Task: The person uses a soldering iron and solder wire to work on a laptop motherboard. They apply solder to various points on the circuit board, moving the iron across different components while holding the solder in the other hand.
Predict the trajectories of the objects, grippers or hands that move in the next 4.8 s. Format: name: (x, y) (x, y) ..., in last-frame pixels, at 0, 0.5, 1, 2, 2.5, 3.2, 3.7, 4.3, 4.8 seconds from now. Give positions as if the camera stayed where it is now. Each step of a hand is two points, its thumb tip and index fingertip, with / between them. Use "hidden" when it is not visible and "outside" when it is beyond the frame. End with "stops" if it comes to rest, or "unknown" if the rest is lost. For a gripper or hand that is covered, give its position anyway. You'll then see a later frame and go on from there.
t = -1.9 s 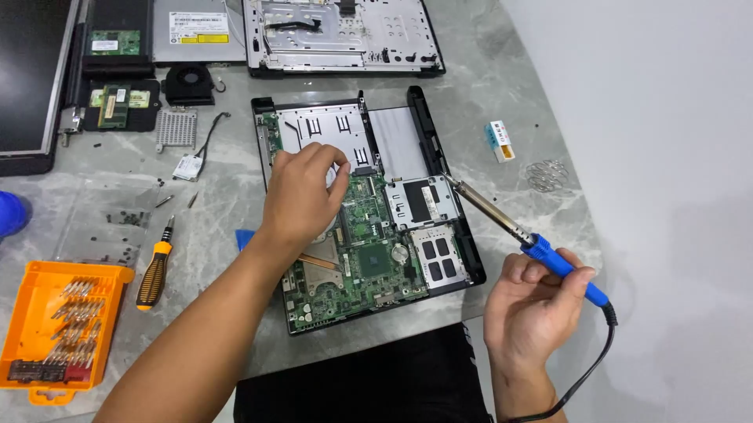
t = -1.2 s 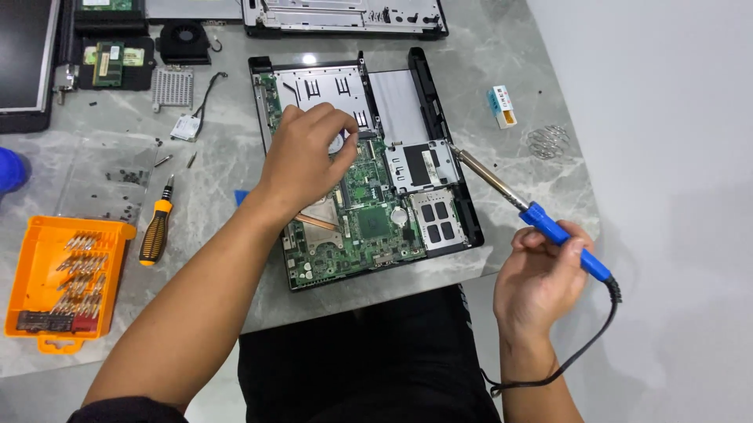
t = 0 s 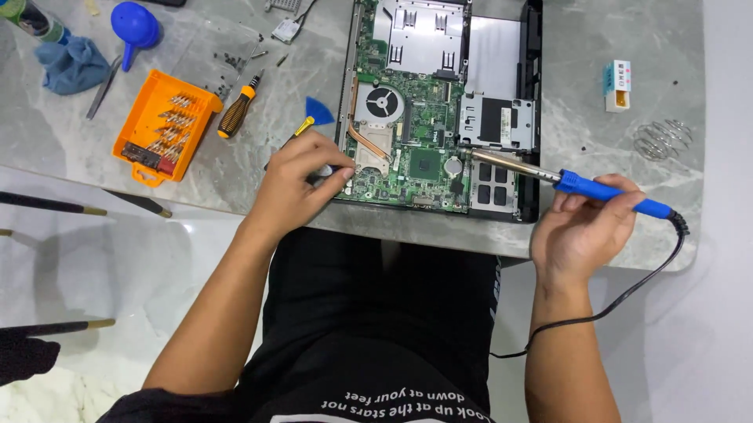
blue-handled soldering iron: (567, 182) (519, 195) (523, 190) (518, 194) (539, 182) (524, 192) stops
small purple solder wire spool: (321, 172) (318, 173) (314, 164) (338, 166) (348, 171) (367, 169) (372, 176) (376, 180) (377, 180)
left hand: (349, 169)/(354, 165) (343, 167)/(352, 154) (341, 170)/(323, 139) (367, 172)/(353, 145) (374, 175)/(364, 150) (390, 172)/(383, 145) (394, 178)/(387, 154) (393, 183)/(392, 158) (392, 184)/(393, 160)
right hand: (641, 198)/(602, 184) (578, 204)/(552, 189) (580, 197)/(556, 185) (581, 197)/(564, 188) (610, 187)/(584, 184) (596, 191)/(571, 184) (589, 191)/(568, 183) stops

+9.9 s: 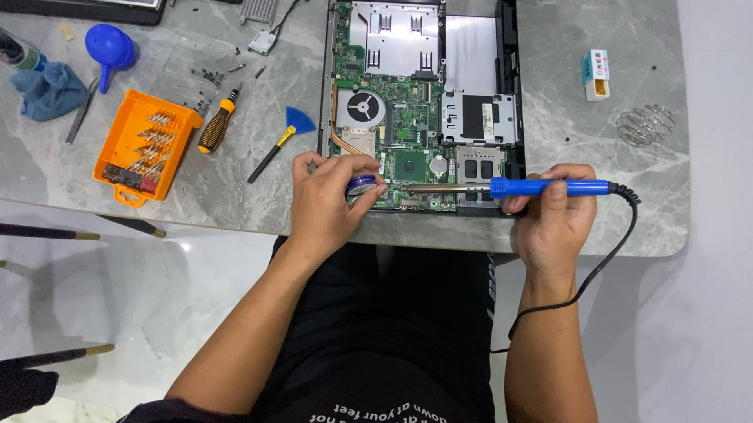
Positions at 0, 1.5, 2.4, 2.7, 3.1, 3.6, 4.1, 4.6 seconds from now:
small purple solder wire spool: (361, 186) (360, 185) (346, 179) (345, 180) (347, 181) (347, 180) (350, 179) (358, 179)
left hand: (378, 188)/(378, 167) (374, 188)/(374, 168) (366, 189)/(362, 158) (366, 189)/(364, 159) (366, 192)/(366, 160) (366, 188)/(366, 158) (366, 189)/(368, 160) (376, 187)/(375, 156)

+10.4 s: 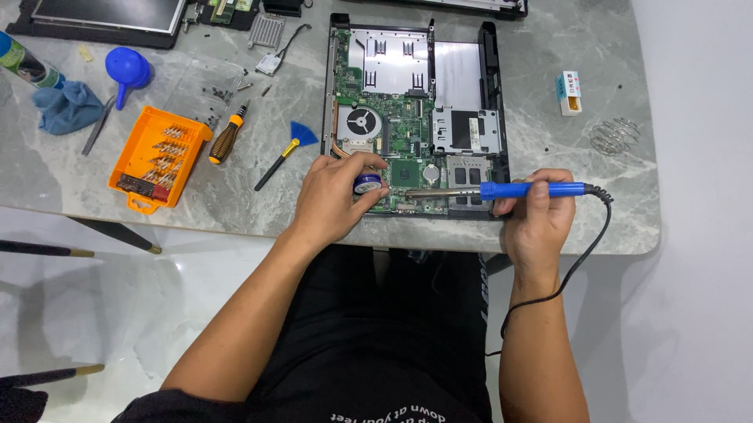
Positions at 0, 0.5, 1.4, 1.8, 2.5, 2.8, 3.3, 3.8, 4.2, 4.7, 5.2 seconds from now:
blue-handled soldering iron: (491, 190) (491, 190) (491, 190) (492, 190) (493, 190) (493, 189) (494, 189) (502, 185) (526, 175) (514, 137) (546, 154)
small purple solder wire spool: (367, 184) (367, 185) (367, 184) (366, 176) (365, 171) (359, 174) (346, 181) (341, 176) (337, 172) (294, 172) (312, 157)
left hand: (377, 196)/(383, 167) (378, 196)/(384, 168) (382, 195)/(385, 169) (382, 182)/(385, 167) (374, 178)/(365, 161) (358, 168)/(375, 162) (365, 186)/(364, 173) (358, 181)/(344, 165) (356, 176)/(350, 158) (308, 164)/(311, 163) (336, 141)/(331, 147)
right hand: (545, 179)/(531, 179) (544, 179)/(531, 179) (546, 179)/(533, 180) (547, 179)/(532, 179) (549, 179)/(533, 179) (548, 178)/(533, 179) (551, 179)/(536, 179) (563, 180)/(545, 179) (587, 192)/(573, 180) (542, 193)/(545, 169) (579, 193)/(575, 174)

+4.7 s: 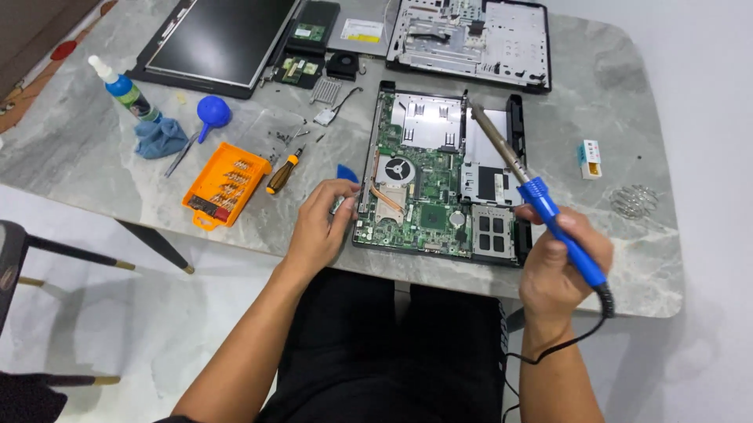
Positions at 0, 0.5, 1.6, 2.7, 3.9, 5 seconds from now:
blue-handled soldering iron: (534, 192) (564, 209) (541, 230) (545, 209) (563, 97) (577, 121)
small purple solder wire spool: (339, 206) (356, 194) (344, 211) (339, 192) (376, 116) (367, 120)
left hand: (352, 200)/(354, 199) (377, 183)/(372, 188) (365, 207)/(367, 206) (360, 181)/(363, 180) (395, 111)/(399, 114) (391, 112)/(391, 116)
right hand: (558, 241)/(561, 220) (594, 246)/(591, 229) (594, 250)/(576, 236) (597, 222)/(564, 214) (607, 107)/(596, 104) (605, 136)/(599, 125)

